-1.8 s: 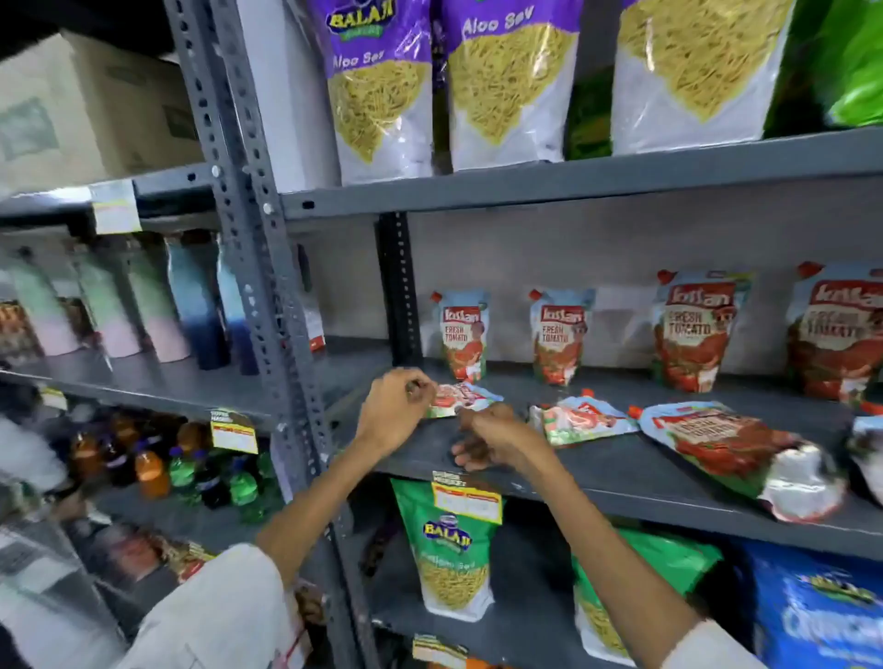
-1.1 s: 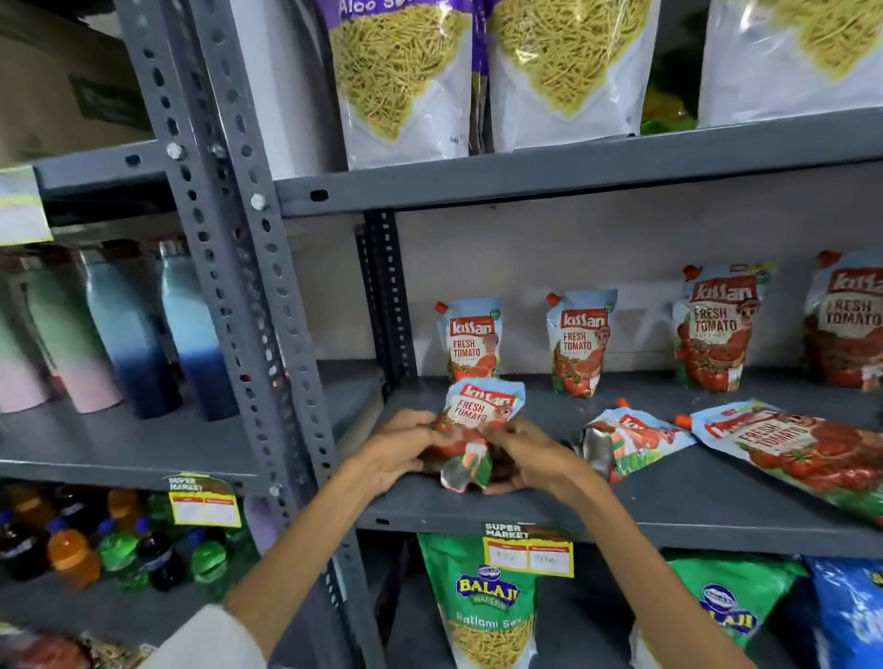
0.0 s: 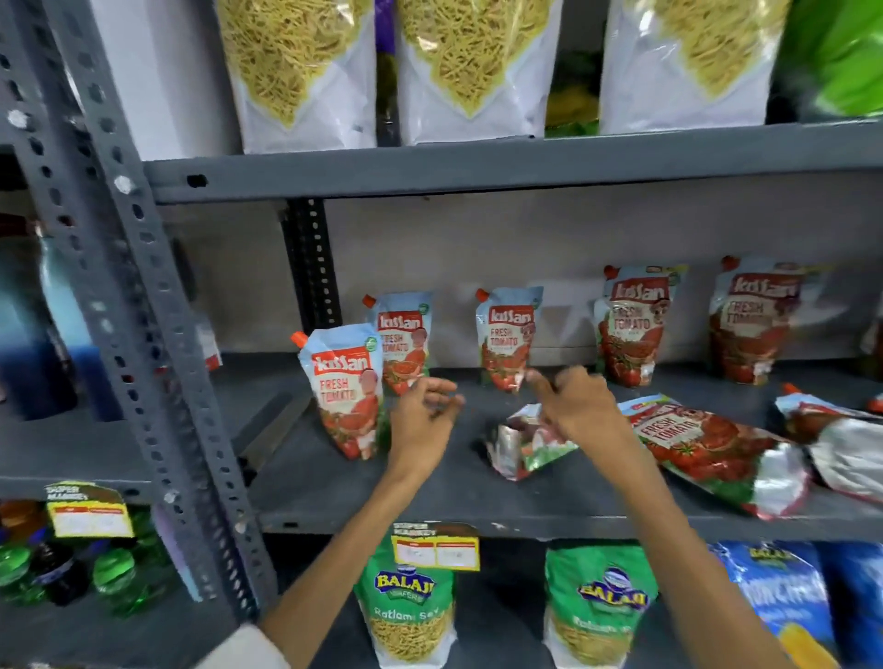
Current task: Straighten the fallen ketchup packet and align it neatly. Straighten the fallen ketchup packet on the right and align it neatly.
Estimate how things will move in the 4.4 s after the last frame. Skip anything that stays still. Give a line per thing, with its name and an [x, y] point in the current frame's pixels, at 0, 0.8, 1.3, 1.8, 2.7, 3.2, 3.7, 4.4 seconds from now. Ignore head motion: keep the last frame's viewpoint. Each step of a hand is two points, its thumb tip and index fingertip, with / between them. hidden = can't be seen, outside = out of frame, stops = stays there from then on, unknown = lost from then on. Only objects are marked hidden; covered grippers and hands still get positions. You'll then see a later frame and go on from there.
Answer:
small Kissan ketchup pouch: [531, 440] [506, 355] [491, 386] stops
large Kissan ketchup pouch: [715, 454] [715, 454] [715, 454] [707, 452] [651, 379] stops
large Kissan ketchup pouch: [837, 444] [837, 444] [837, 444] [837, 444] [837, 444] [837, 444] [840, 444] [824, 377]
left hand: [459, 396]/[454, 390] [504, 386]/[481, 353] [484, 430]/[446, 403] [673, 421]/[670, 441] [636, 393]/[607, 351] [750, 374]/[761, 359] [880, 412]/[835, 437] [854, 407]/[789, 355]
right hand: [530, 373]/[548, 408] [512, 388]/[524, 351] [514, 416]/[523, 394] [711, 405]/[727, 419] [674, 382]/[670, 348] [831, 344]/[821, 352] outside [860, 397]/[874, 342]

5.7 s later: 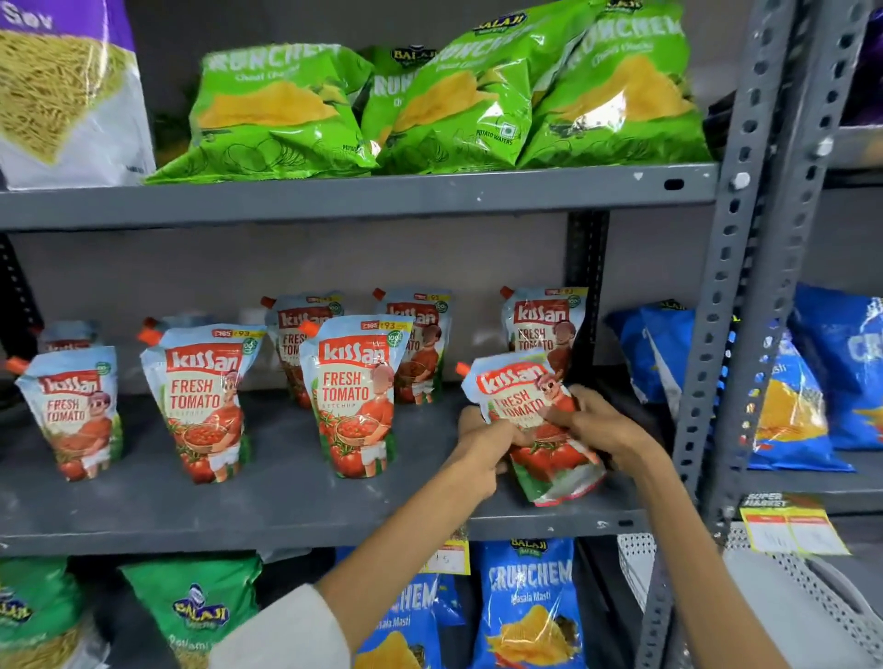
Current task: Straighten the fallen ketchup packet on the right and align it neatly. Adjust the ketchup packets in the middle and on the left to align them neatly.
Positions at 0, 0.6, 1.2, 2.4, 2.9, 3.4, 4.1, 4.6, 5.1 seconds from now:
large Kissan ketchup pouch: [201, 401] [201, 401] [201, 401] [201, 401] [201, 401] [201, 401] [211, 400] [264, 397] [265, 397]
large Kissan ketchup pouch: [356, 395] [356, 395] [356, 395] [373, 396] [414, 391] stops
large Kissan ketchup pouch: [535, 425] [518, 394] [569, 387] [575, 392] stops
left hand: [532, 441]/[509, 412] [515, 468]/[492, 415] [571, 463]/[540, 414] [356, 442]/[346, 418] [395, 431]/[388, 411] [322, 434]/[315, 406] [190, 445]/[179, 411] [242, 438]/[232, 411] [245, 442]/[234, 414]
right hand: [539, 414]/[535, 403] [507, 440]/[533, 401] [563, 445]/[583, 406] [359, 440]/[384, 397] [400, 433]/[427, 398] [346, 410]/[373, 393] [190, 458]/[236, 407] [252, 449]/[288, 407] [248, 455]/[289, 414]

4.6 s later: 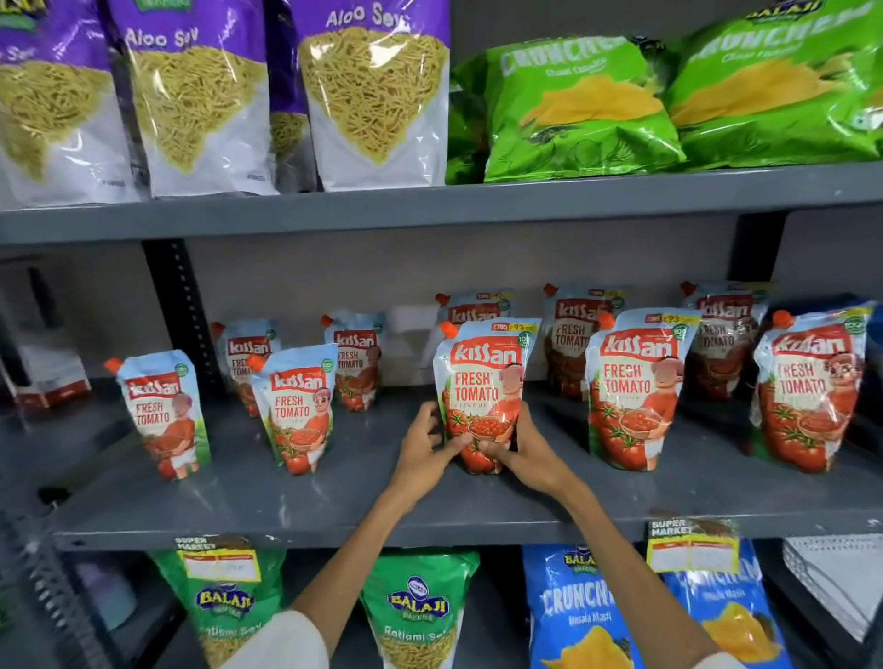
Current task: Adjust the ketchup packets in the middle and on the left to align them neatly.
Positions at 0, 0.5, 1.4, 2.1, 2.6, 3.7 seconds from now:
small Kissan ketchup pouch: [295, 408] [295, 408] [298, 405] [336, 415] stops
left hand: [471, 434]/[454, 407] [475, 438]/[459, 411] [272, 456]/[249, 422] [316, 458]/[309, 433] [312, 456]/[305, 427] [163, 462]/[161, 432]
right hand: [479, 445]/[499, 404] [481, 451]/[501, 410] [287, 452]/[325, 410] [329, 464]/[350, 433] [339, 455]/[380, 423] [155, 461]/[193, 419]

